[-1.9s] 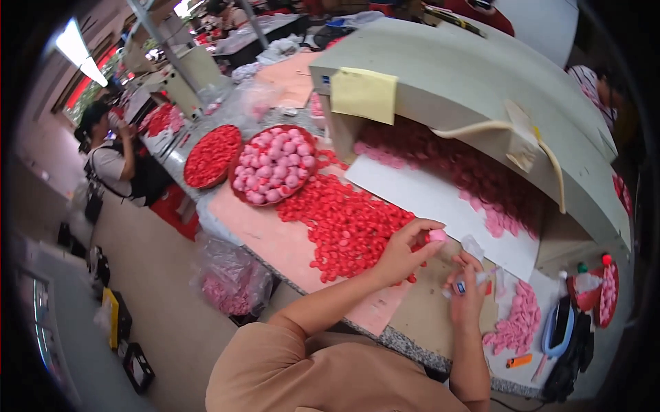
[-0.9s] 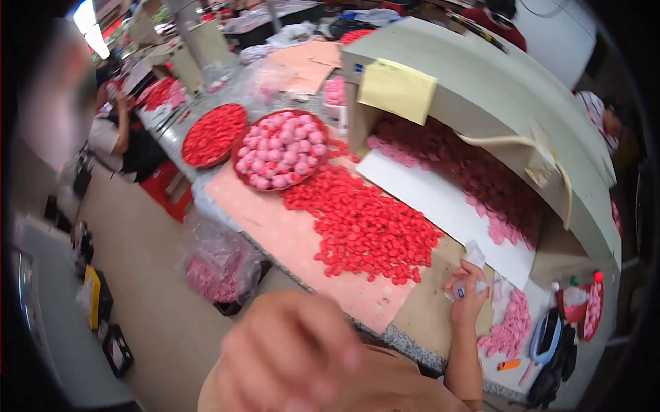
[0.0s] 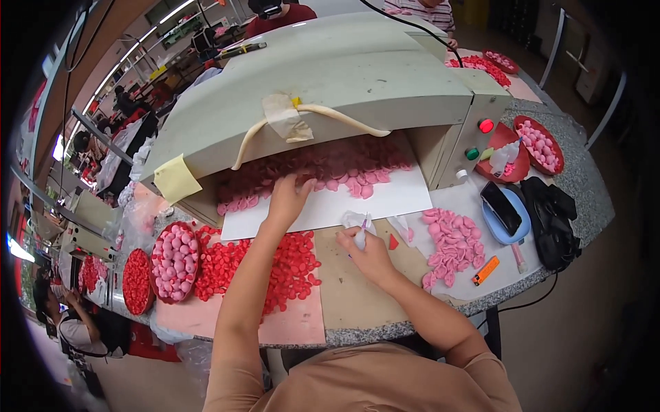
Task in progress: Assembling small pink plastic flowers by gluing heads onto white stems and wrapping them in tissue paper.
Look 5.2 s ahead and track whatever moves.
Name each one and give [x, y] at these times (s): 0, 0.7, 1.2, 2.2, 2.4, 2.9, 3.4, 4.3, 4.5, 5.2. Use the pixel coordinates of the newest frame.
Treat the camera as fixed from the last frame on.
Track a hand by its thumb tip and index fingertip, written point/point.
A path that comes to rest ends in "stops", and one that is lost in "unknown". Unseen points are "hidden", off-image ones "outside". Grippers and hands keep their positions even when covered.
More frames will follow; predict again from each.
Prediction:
small translucent glue bottle: [360, 238] [356, 249] [352, 257] [354, 246] [356, 240] [339, 257] [342, 253] [355, 250] [357, 250] [364, 256]
pink plastic half shell: hidden [295, 225] [329, 251] [317, 233] [318, 233] [306, 261] [311, 256] [321, 249] [321, 249] hidden
left hand: [314, 182]/[308, 171] [294, 230]/[288, 219] [333, 261]/[319, 231] [308, 236]/[311, 221] [312, 236]/[317, 222] [324, 260]/[321, 260] [320, 251]/[318, 252] [312, 246]/[316, 245] [317, 248]/[314, 245] [331, 251]/[341, 243]
right hand: [343, 238]/[344, 239] [339, 252]/[343, 244] [340, 247]/[337, 252] [334, 247]/[332, 241] [331, 242]/[331, 233] [325, 270]/[327, 243] [326, 266]/[327, 248] [334, 254]/[331, 247] [335, 255]/[333, 246] [346, 253]/[342, 250]

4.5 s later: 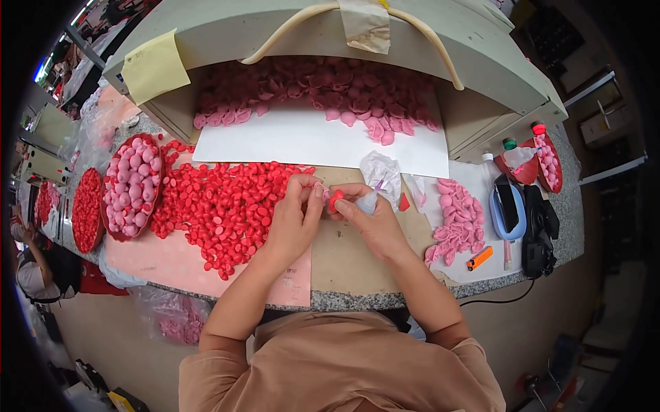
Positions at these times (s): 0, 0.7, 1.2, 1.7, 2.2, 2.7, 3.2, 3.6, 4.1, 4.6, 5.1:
pink plastic half shell: [323, 193] hidden hidden hidden [353, 196] [355, 197] hidden hidden hidden [355, 187] [353, 186]
small red plastic cap: [335, 201] [354, 199] hidden hidden hidden hidden hidden hidden hidden hidden hidden
left hand: [318, 190]/[314, 185] [341, 199]/[352, 192] [340, 188]/[358, 192] [338, 190]/[355, 193] [343, 196]/[360, 191] [339, 196]/[355, 191] [342, 199]/[359, 192] [343, 199]/[361, 195] [339, 195]/[360, 195] [299, 171]/[304, 142] unknown
right hand: [340, 203]/[335, 191] [352, 204]/[344, 198] [351, 194]/[345, 190] [353, 195]/[349, 193] [349, 200]/[346, 196] [350, 202]/[348, 200] [353, 199]/[349, 198] [357, 201]/[353, 200] [354, 202]/[350, 200] [361, 183]/[355, 183] [356, 182]/[353, 178]

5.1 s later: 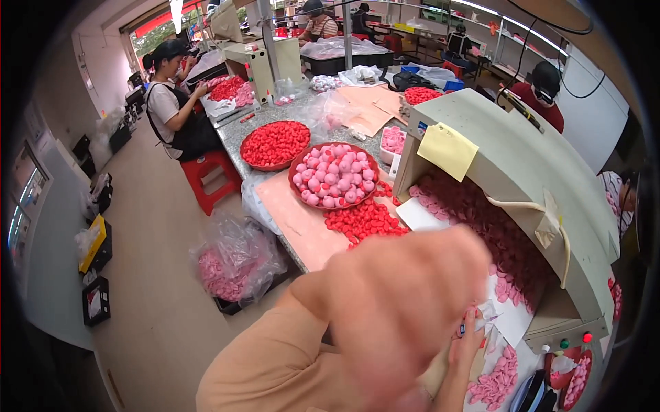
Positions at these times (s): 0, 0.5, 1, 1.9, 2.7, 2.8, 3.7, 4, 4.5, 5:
small translucent glue bottle: [469, 327] [470, 327] [471, 329] [469, 332] [468, 331] [467, 332] [476, 329] [479, 326] [485, 325] [487, 324]
pink plastic half shell: [470, 311] [470, 310] hidden hidden [478, 312] [477, 312] [472, 285] stops
small red plastic cap: hidden hidden hidden hidden hidden hidden [467, 292] [466, 276] [469, 277] [467, 282]
left hand: [400, 401]/[414, 393] [404, 405]/[426, 393] [478, 307]/[481, 307] [469, 307]/[473, 318] [470, 322]/[485, 302] [471, 322]/[486, 302] [466, 281]/[473, 278] [468, 279]/[475, 271] [466, 279]/[476, 279] [466, 277]/[477, 279]
right hand: [473, 310]/[471, 307] [473, 313]/[470, 309] [477, 312]/[471, 311] [471, 316]/[465, 313] [483, 315]/[475, 304] [484, 316]/[476, 304] [482, 316]/[481, 311] [476, 313]/[477, 310] [472, 321]/[477, 316] [481, 320]/[485, 312]

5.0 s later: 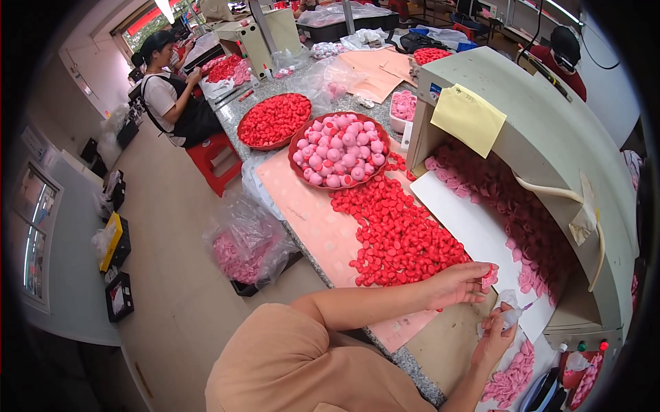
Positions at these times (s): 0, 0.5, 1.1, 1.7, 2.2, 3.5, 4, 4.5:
pink plastic half shell: [490, 276] [486, 276] [483, 288] [479, 296] stops
small red plastic cap: [486, 273] [482, 271] [479, 283] [475, 289] stops
left hand: [484, 268]/[497, 269] [481, 265]/[491, 268] [477, 279]/[485, 279] [474, 281]/[482, 285] [476, 284]/[484, 290] stops
right hand: [499, 315]/[504, 304] [494, 313]/[496, 305] [519, 324]/[510, 322] [510, 323]/[515, 321] [503, 320]/[508, 320] [501, 318]/[506, 320] stops

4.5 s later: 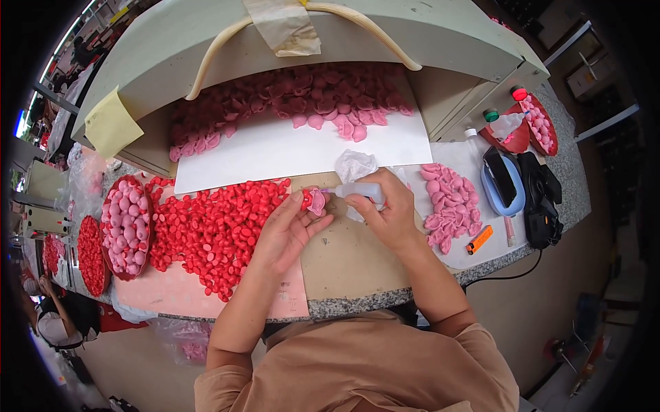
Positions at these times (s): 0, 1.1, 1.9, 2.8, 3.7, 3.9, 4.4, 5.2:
pink plastic half shell: [317, 201] hidden [313, 195] [310, 189] [305, 185] stops
right hand: [348, 199]/[359, 186] [348, 199]/[360, 186] [344, 204]/[360, 187] [346, 203]/[363, 185] [347, 201]/[365, 184] [347, 201]/[365, 184] [346, 203]/[363, 185] [337, 215]/[357, 194]

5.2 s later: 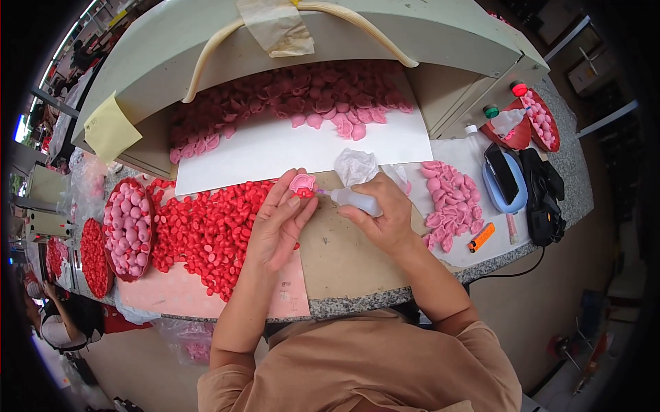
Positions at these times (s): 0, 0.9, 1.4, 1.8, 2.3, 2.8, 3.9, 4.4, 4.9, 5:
small translucent glue bottle: [357, 201] [357, 199] [379, 181] [449, 193] [435, 192] [415, 197] [377, 236] [376, 192] [374, 203] [368, 207]
pink plastic half shell: [303, 182] [310, 187] [311, 186] [302, 187] [297, 182] [298, 181] [296, 179] [314, 192] [327, 197] [324, 198]
small red plastic cap: [304, 193] [306, 196] [308, 196] [294, 196] [290, 190] [292, 189] [287, 185] [304, 195] [317, 200] [317, 202]
pink plastic half shell: hidden hidden hidden hidden hidden [401, 192] [360, 231] [346, 189] [339, 197] [334, 201]
left hand: [296, 200]/[295, 172] [294, 196]/[303, 174] [296, 197]/[305, 174] [281, 192]/[296, 174] [276, 188]/[292, 171] [276, 188]/[293, 169] [273, 184]/[292, 168] [289, 192]/[312, 180] [306, 194]/[327, 185] [306, 195]/[327, 186]
right hand: [337, 215]/[356, 193] [346, 205]/[356, 191] [376, 183]/[382, 176] [434, 192]/[439, 185] [416, 201]/[415, 183] [405, 201]/[407, 185] [368, 241]/[361, 223] [352, 201]/[345, 179] [346, 211]/[340, 188] [343, 215]/[336, 191]

